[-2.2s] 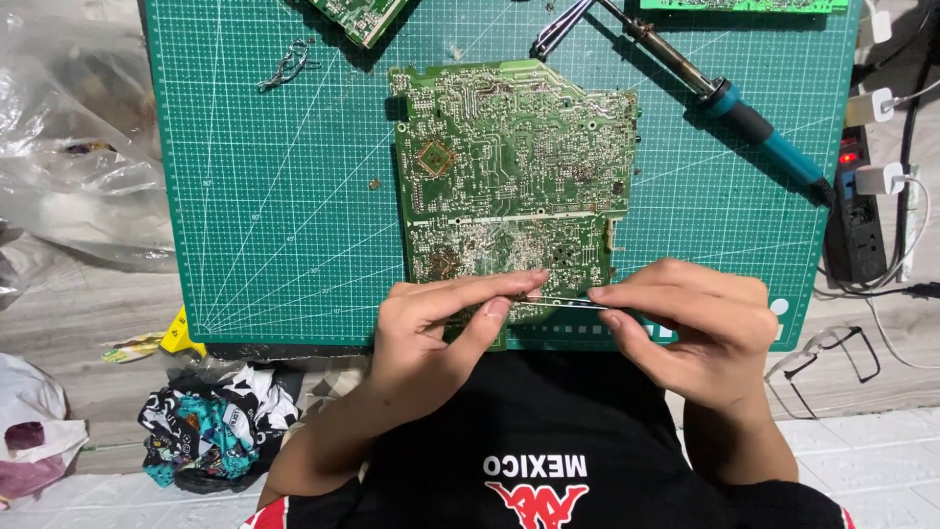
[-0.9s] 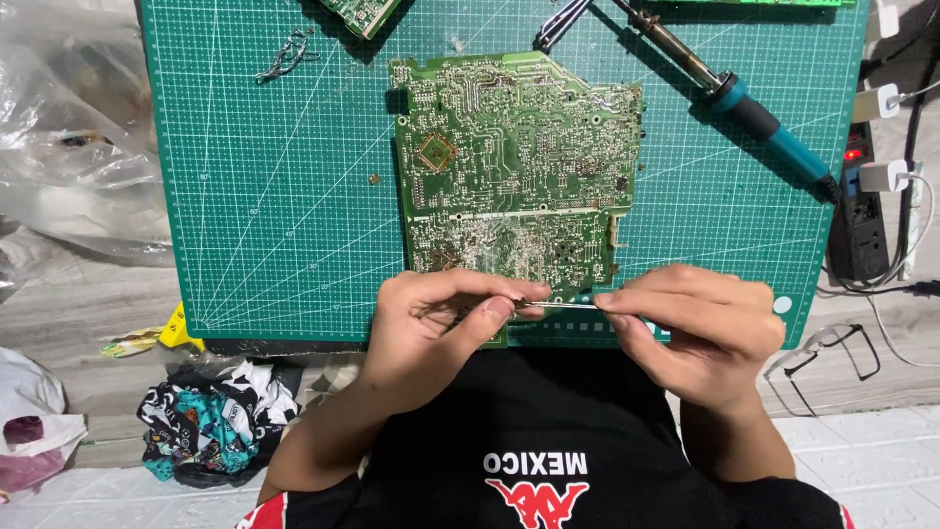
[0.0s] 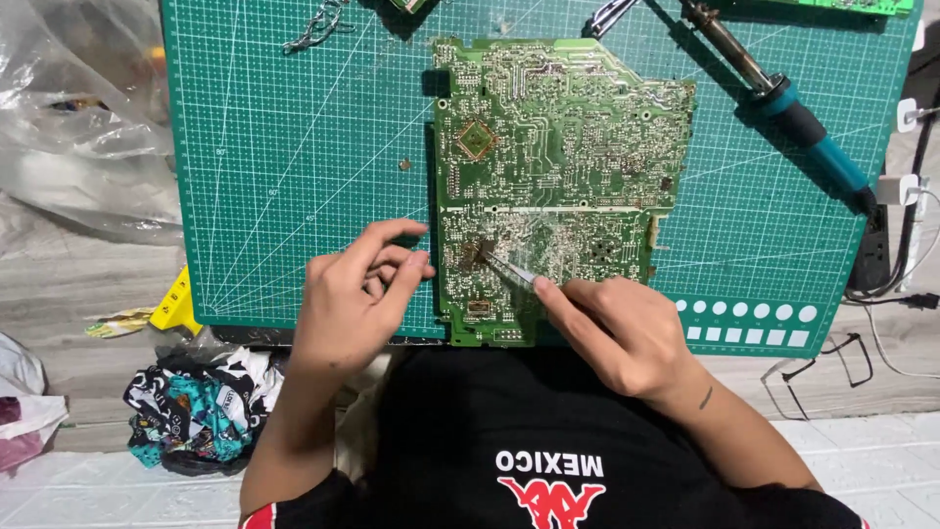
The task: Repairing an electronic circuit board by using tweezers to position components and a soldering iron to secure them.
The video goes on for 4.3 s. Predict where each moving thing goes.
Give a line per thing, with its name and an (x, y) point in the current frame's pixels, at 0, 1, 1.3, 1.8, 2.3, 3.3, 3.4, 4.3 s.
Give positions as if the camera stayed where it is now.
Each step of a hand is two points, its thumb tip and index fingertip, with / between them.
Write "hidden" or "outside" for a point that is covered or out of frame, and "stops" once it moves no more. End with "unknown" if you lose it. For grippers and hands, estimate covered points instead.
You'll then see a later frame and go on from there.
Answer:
metal tweezers: (526, 278) (597, 280) (606, 291) (620, 263) (579, 283) stops
tiny black chip: (483, 253) (552, 255) (549, 255) (544, 255) (538, 255) stops
left hand: (416, 259)/(426, 239) (494, 356)/(465, 299) (498, 355)/(459, 310) (520, 354)/(477, 331) (525, 348)/(491, 330) (540, 342)/(493, 337) (540, 341)/(493, 336) (528, 311)/(531, 262)
right hand: (562, 298)/(537, 282) (623, 287)/(616, 292) (631, 299)/(626, 299) (640, 273)/(638, 268) (598, 301)/(591, 293) (592, 300)/(583, 294) (591, 301)/(583, 294) (591, 302)/(584, 285)

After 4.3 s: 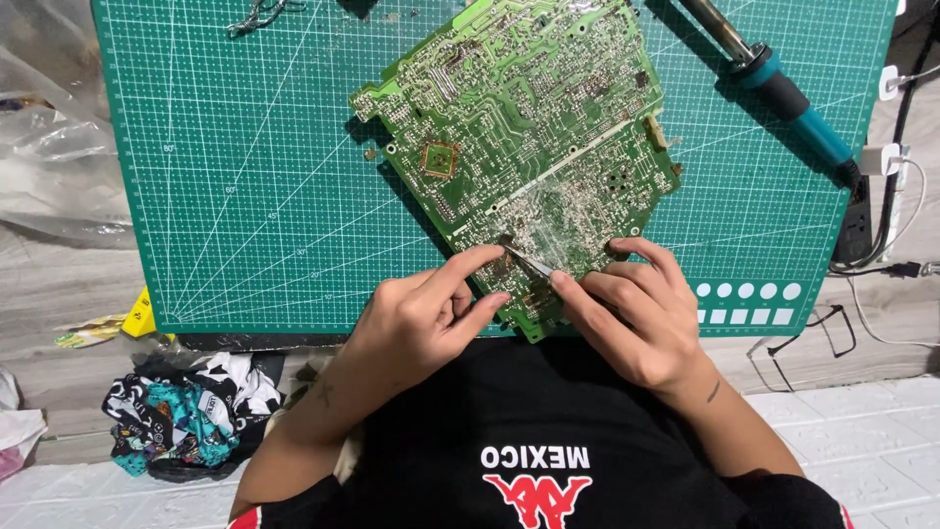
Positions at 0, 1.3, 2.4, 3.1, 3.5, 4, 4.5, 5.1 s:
left hand: (502, 304)/(501, 252) (502, 298)/(499, 252) (484, 286)/(462, 270) (485, 291)/(461, 279) stops
right hand: (565, 292)/(557, 275) (574, 272)/(565, 258) (574, 273)/(566, 266) (569, 273)/(558, 264) (569, 273)/(559, 261) (568, 272)/(555, 259) (564, 265)/(559, 256) (564, 262)/(558, 254)

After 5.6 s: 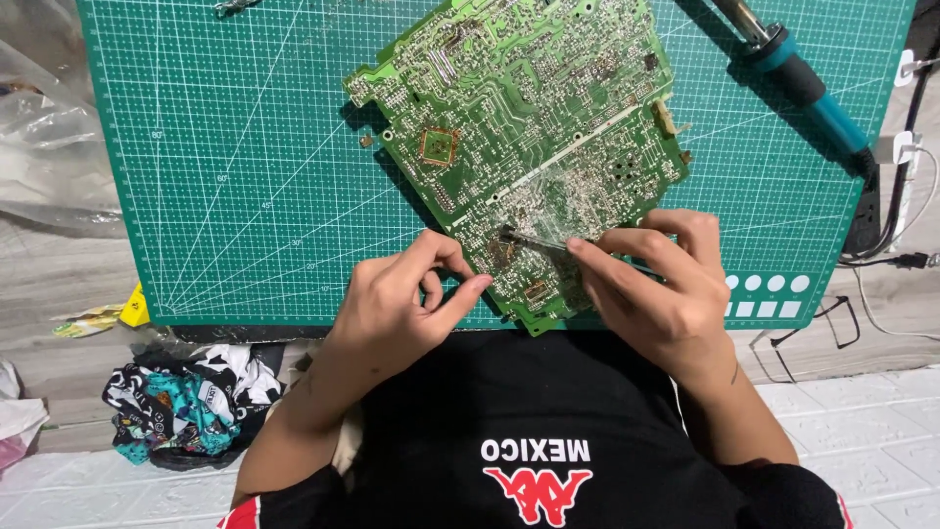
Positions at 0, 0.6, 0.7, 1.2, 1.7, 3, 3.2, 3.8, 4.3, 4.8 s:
metal tweezers: (562, 250) (560, 244) (560, 244) (562, 244) (561, 244) (561, 242) (563, 243) (625, 226) (689, 219) (693, 220)
tiny black chip: (505, 232) (504, 232) (505, 232) (506, 231) (505, 230) (505, 231) (507, 230) hidden hidden (481, 239)
left hand: (484, 284)/(461, 277) (486, 285)/(461, 283) (492, 286)/(473, 268) (505, 285)/(503, 240) (504, 285)/(504, 238) (503, 288)/(503, 239) (504, 286)/(505, 240) (511, 282)/(511, 229) (520, 287)/(521, 236) (459, 276)/(453, 211)
right hand: (580, 249)/(571, 240) (571, 244)/(568, 236) (575, 243)/(569, 237) (583, 242)/(574, 234) (579, 246)/(573, 236) (580, 246)/(570, 236) (583, 244)/(576, 237) (638, 221)/(642, 212) (695, 220)/(696, 214) (705, 218)/(700, 215)

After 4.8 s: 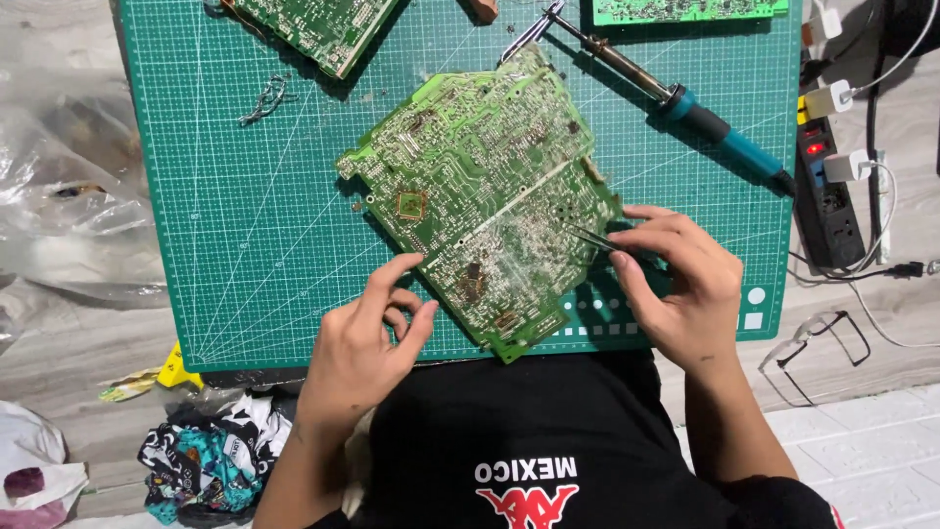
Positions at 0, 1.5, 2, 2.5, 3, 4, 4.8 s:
metal tweezers: (608, 244) (587, 285) (583, 281) (582, 282) (582, 281) hidden outside
left hand: (430, 308)/(420, 255) (424, 261)/(349, 173) (433, 274)/(365, 169) (432, 275)/(377, 170) (436, 266)/(362, 170) (422, 263)/(358, 161) (420, 232)/(374, 137)
right hand: (617, 242)/(613, 240) (587, 287)/(584, 280) (583, 283)/(581, 277) (580, 285)/(577, 276) (581, 284)/(577, 275) outside outside

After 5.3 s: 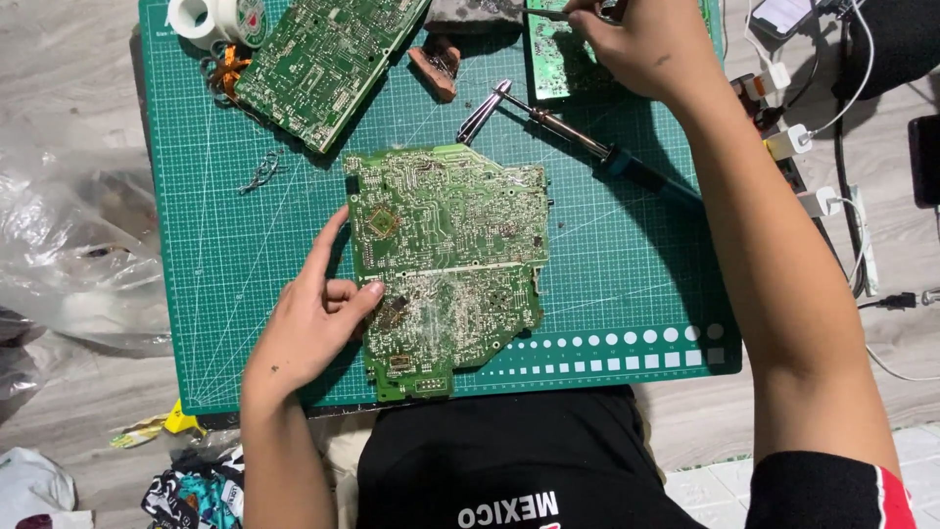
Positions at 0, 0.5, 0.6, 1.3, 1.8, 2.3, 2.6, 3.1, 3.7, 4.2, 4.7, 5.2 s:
metal tweezers: (558, 16) (509, 114) (499, 134) (425, 281) (418, 281) (418, 282) (416, 283) (420, 283) (422, 286) (433, 299) stops
left hand: (380, 282)/(343, 204) (398, 328)/(337, 209) (404, 332)/(332, 211) (388, 333)/(357, 235) (382, 330)/(374, 279) (382, 331)/(374, 279) (380, 310)/(358, 267) (387, 294)/(357, 253) (384, 298)/(360, 258) (388, 298)/(362, 256) stops
right hand: (574, 14)/(578, 14) (508, 160)/(501, 155) (495, 192)/(482, 188) (456, 267)/(439, 259) (449, 274)/(428, 263) (446, 277)/(428, 268) (439, 279)/(430, 270) (439, 279)/(432, 270) (442, 279)/(436, 269) (521, 312)/(442, 279) (515, 325)/(449, 286) (510, 322)/(445, 285)

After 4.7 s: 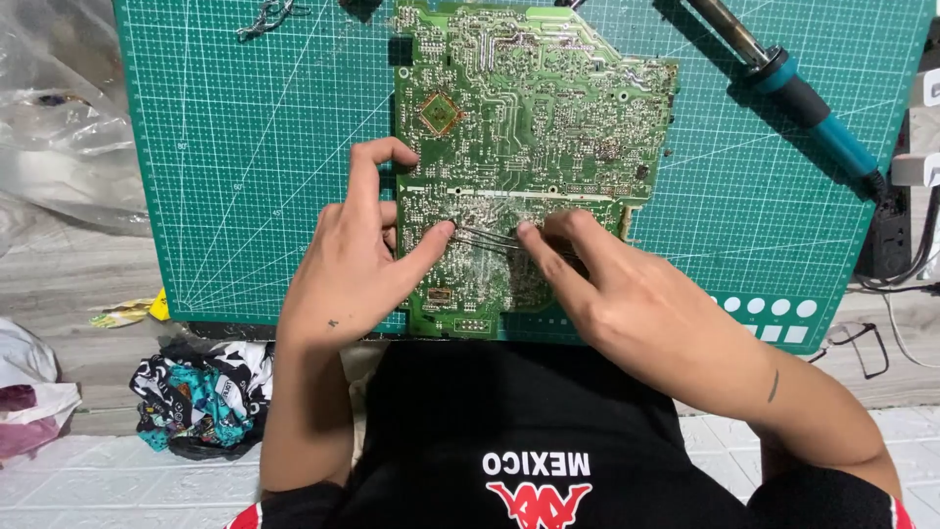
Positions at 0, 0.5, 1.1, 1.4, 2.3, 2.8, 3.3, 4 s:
metal tweezers: (502, 241) (502, 242) (509, 240) (507, 241) (526, 238) (496, 250) stops
left hand: (443, 225)/(412, 163) (444, 224)/(409, 164) (443, 225)/(408, 166) (443, 227)/(409, 171) (437, 228)/(408, 174) (425, 229)/(394, 171) stops
right hand: (595, 282)/(525, 222) (591, 277)/(522, 220) (576, 275)/(529, 222) (574, 285)/(524, 230) (575, 263)/(545, 228) (540, 269)/(514, 249) stops

